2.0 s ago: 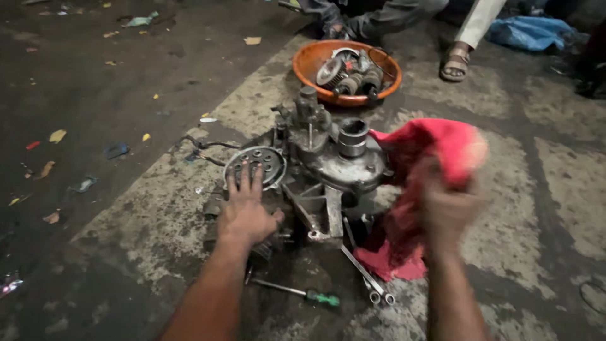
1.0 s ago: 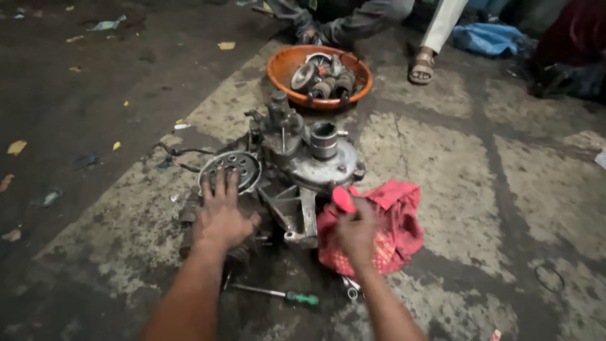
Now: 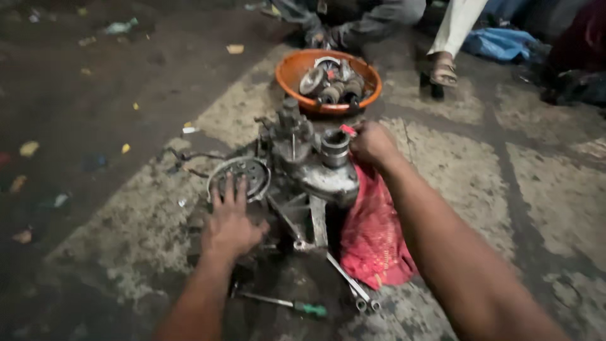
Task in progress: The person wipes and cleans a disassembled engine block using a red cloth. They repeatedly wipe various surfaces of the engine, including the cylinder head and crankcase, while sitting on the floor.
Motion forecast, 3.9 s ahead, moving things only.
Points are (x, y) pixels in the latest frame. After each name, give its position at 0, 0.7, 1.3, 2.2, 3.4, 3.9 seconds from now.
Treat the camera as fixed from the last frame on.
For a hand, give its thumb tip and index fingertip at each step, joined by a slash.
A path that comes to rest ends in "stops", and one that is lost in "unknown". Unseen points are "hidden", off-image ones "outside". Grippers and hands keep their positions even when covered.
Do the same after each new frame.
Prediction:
red patterned cloth: (375, 229) (378, 227) (375, 236) (376, 207) (390, 229) (379, 252)
right hand: (348, 142)/(350, 133) (387, 153)/(380, 156) (397, 184)/(401, 191) (297, 191)/(313, 196) (354, 219)/(356, 215) (398, 281)/(394, 265)

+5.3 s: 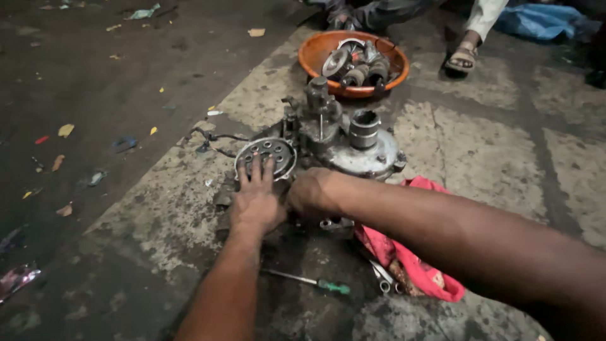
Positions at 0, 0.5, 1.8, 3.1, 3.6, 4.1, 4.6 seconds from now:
left hand: (278, 206)/(268, 153) (286, 205)/(270, 154) (293, 205)/(269, 155) stops
right hand: (299, 204)/(302, 203) (301, 205)/(296, 205) (363, 268)/(362, 265) (354, 244)/(366, 249) (354, 239)/(359, 240) (334, 242)/(343, 242) (364, 204)/(358, 190)

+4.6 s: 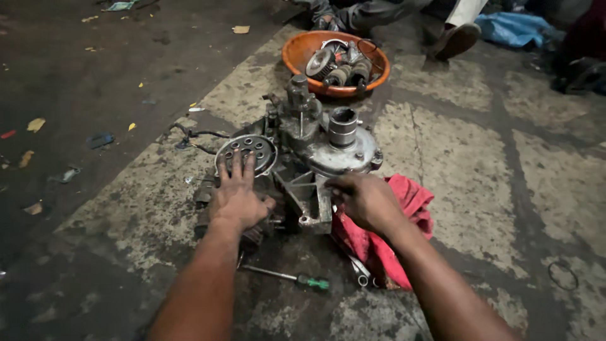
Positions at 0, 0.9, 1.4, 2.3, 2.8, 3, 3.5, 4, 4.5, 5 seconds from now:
red patterned cloth: (383, 235) (383, 235) (383, 235) (383, 235) (383, 235) (376, 219) (305, 204) (341, 221) (385, 200) (387, 195)
right hand: (339, 197)/(332, 184) (341, 214)/(326, 199) (342, 209)/(326, 193) (345, 218)/(330, 204) (359, 204)/(373, 189) (372, 236)/(386, 220) (313, 218)/(319, 191) (328, 203)/(348, 182) (379, 172)/(382, 154) (375, 206)/(379, 195)

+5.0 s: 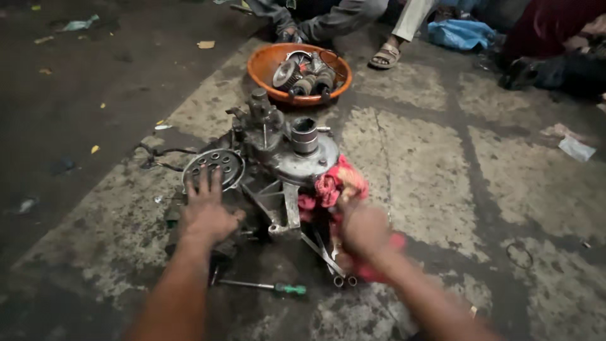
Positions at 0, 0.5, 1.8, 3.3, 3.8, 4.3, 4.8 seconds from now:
red patterned cloth: (343, 204) (351, 148) (403, 207) (328, 227) (340, 229) (325, 225) (356, 247)
left hand: (239, 211)/(212, 165) (241, 211)/(214, 166) (239, 210)/(213, 164) (239, 210)/(213, 164) (243, 211)/(230, 188) (239, 213)/(224, 198) (243, 217)/(218, 172)
right hand: (345, 211)/(349, 199) (325, 144)/(321, 132) (469, 198)/(432, 194) (299, 233)/(275, 217) (309, 151)/(322, 150) (345, 160)/(339, 162) (374, 164)/(368, 152)

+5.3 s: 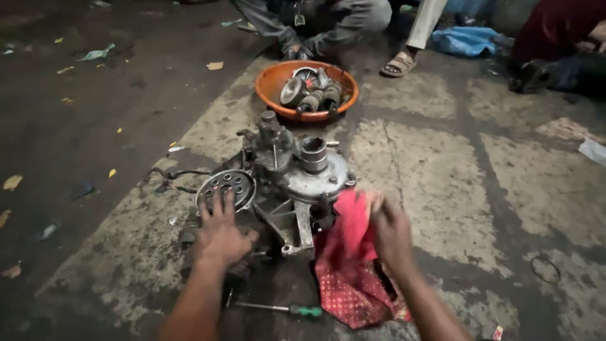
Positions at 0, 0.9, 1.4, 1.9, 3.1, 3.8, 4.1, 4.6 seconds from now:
red patterned cloth: (354, 263) (361, 236) (363, 259) (361, 249) (356, 279) stops
left hand: (257, 234)/(228, 189) (254, 234)/(225, 187) (252, 242)/(228, 195) (255, 231)/(229, 184) (245, 227)/(237, 178) (259, 238)/(205, 202) stops
right hand: (376, 205)/(362, 201) (329, 157)/(326, 152) (374, 237)/(380, 209) (357, 174)/(357, 174) (363, 187)/(362, 177) (361, 195)/(362, 186) (355, 192)/(353, 186) (347, 198)/(350, 193)

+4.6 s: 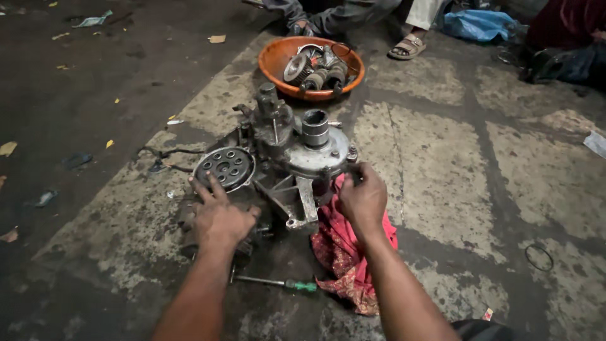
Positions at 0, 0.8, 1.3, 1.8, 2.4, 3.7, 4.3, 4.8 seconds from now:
left hand: (255, 210)/(205, 174) (257, 207)/(202, 171) (257, 207)/(207, 170) (261, 219)/(212, 170) (258, 224)/(214, 172) (263, 224)/(215, 169) (242, 205)/(207, 165) (204, 190)/(207, 189)
right hand: (348, 174)/(351, 169) (331, 221)/(309, 207) (293, 192)/(288, 179) (257, 187)/(259, 189) (267, 199)/(275, 199) (263, 192)/(267, 193) (264, 236)/(265, 222) (262, 188)/(270, 178)

